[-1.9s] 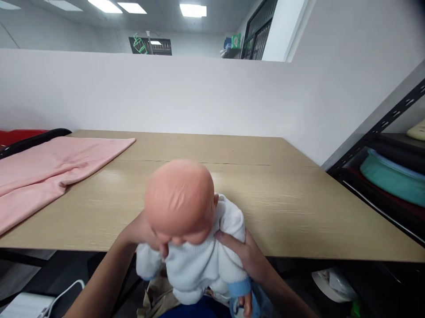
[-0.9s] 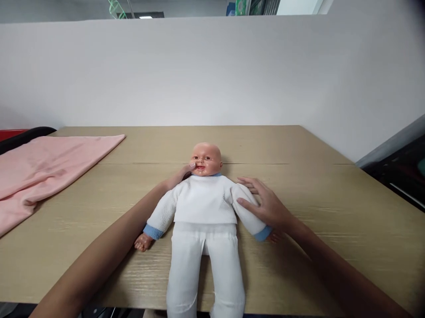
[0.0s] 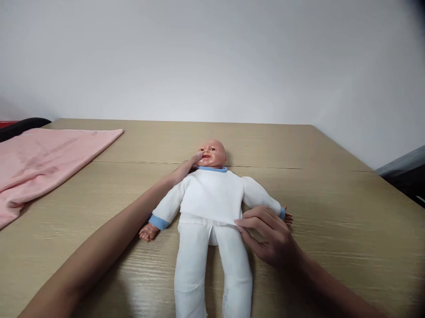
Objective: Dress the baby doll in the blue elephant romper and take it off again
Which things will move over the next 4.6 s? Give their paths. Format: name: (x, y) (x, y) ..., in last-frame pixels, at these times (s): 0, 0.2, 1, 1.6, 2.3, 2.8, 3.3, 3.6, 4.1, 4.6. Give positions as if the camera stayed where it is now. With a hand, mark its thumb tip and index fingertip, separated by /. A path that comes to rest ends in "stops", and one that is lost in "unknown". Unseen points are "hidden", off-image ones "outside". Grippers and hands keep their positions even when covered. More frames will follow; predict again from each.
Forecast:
baby doll in white clothes: (211, 214) (212, 211) (214, 202) (217, 193) stops
right hand: (242, 225)/(237, 227) (243, 235)/(235, 223) (228, 280)/(221, 247) (244, 232)/(240, 224) outside outside unknown

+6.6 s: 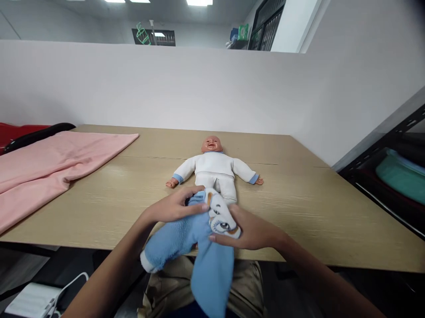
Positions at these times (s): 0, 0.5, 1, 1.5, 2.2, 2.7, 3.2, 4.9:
blue elephant romper: (203, 238) (207, 222) (211, 234) (216, 237) (213, 240) (212, 247) (210, 239) (211, 213)
left hand: (210, 208)/(210, 205) (203, 201)/(207, 205) (194, 206)/(206, 204) (191, 232)/(201, 237) (192, 234)/(195, 223) (194, 245)/(198, 221) (194, 235)/(196, 215) (196, 206)/(194, 198)
right hand: (213, 236)/(214, 226) (213, 228)/(200, 212) (220, 264)/(199, 241) (212, 256)/(200, 218) (210, 232)/(205, 221) (216, 244)/(202, 217) (214, 237)/(206, 210) (206, 211)/(202, 192)

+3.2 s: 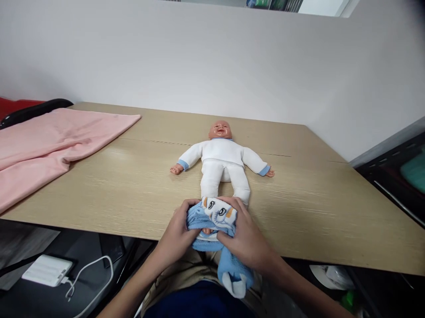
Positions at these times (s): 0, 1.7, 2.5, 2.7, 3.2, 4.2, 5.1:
blue elephant romper: (218, 231) (219, 204) (219, 203) (228, 198) (232, 195) (234, 196) (238, 188)
left hand: (200, 226)/(202, 205) (204, 196)/(201, 187) (212, 184)/(224, 170) (220, 202)/(222, 192) (232, 192)/(237, 189) (215, 193)/(224, 194) (242, 193)/(245, 182)
right hand: (222, 230)/(215, 202) (214, 202)/(210, 182) (224, 201)/(225, 195) (235, 190)/(229, 183) (245, 191)/(233, 182) (249, 192)/(242, 198) (248, 193)/(249, 184)

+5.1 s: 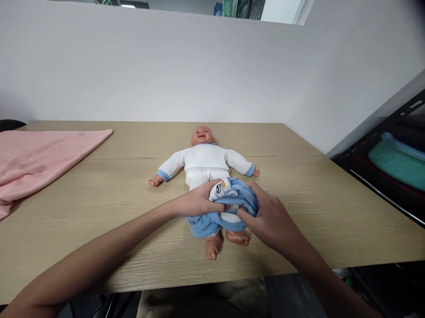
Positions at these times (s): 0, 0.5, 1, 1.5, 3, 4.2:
blue elephant romper: (226, 205) (239, 230) (238, 228) (231, 212) (215, 187) (214, 180)
left hand: (231, 212)/(233, 196) (230, 229)/(227, 219) (230, 230)/(230, 207) (220, 222)/(228, 213) (204, 165)/(200, 170) (195, 163)/(196, 168)
right hand: (238, 208)/(238, 197) (250, 235)/(248, 227) (246, 235)/(247, 225) (249, 223)/(248, 208) (225, 161)/(225, 166) (224, 157)/(227, 164)

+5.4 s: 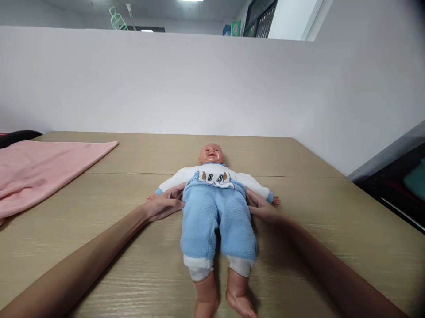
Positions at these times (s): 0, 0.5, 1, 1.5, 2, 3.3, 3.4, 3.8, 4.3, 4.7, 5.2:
baby doll in white clothes: (215, 193) (215, 191) (216, 196) (215, 197) (212, 197) (215, 202) (214, 199) (211, 203) (208, 203) (209, 198) (208, 199)
blue elephant romper: (216, 214) (218, 210) (219, 215) (218, 218) (217, 217) (212, 210) (212, 207) (208, 211) (206, 214) (204, 212) (206, 214)
left hand: (186, 207)/(198, 188) (191, 198)/(190, 191) (186, 195)/(192, 190) (189, 182)/(197, 185) (187, 183)/(187, 186) (187, 194)/(191, 196) (185, 196)/(191, 198) (173, 195)/(177, 192) (174, 174)/(177, 179) (175, 171)/(179, 176) (177, 169)/(179, 173)

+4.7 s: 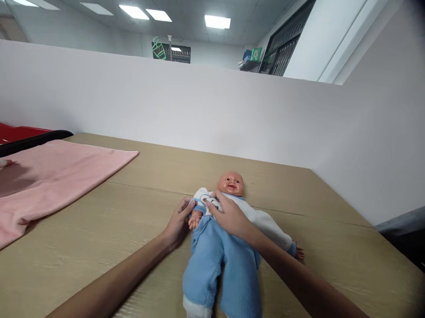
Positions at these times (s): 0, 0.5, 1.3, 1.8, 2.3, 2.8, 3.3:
baby doll in white clothes: (226, 234) (224, 234) (231, 233) (232, 233) (228, 233) (231, 236) (233, 240)
blue elephant romper: (222, 252) (224, 255) (237, 260) (239, 259) (236, 259) (237, 260) (239, 265)
left hand: (197, 201)/(197, 204) (198, 198)/(197, 199) (207, 198)/(210, 202) (192, 225)/(201, 205) (191, 221)/(197, 209) (177, 233)/(184, 220) (248, 219)/(244, 211)
right hand: (207, 202)/(206, 203) (207, 198)/(206, 198) (220, 197)/(222, 201) (227, 196)/(230, 197) (218, 200)/(220, 204) (252, 216)/(250, 218) (279, 239)/(278, 224)

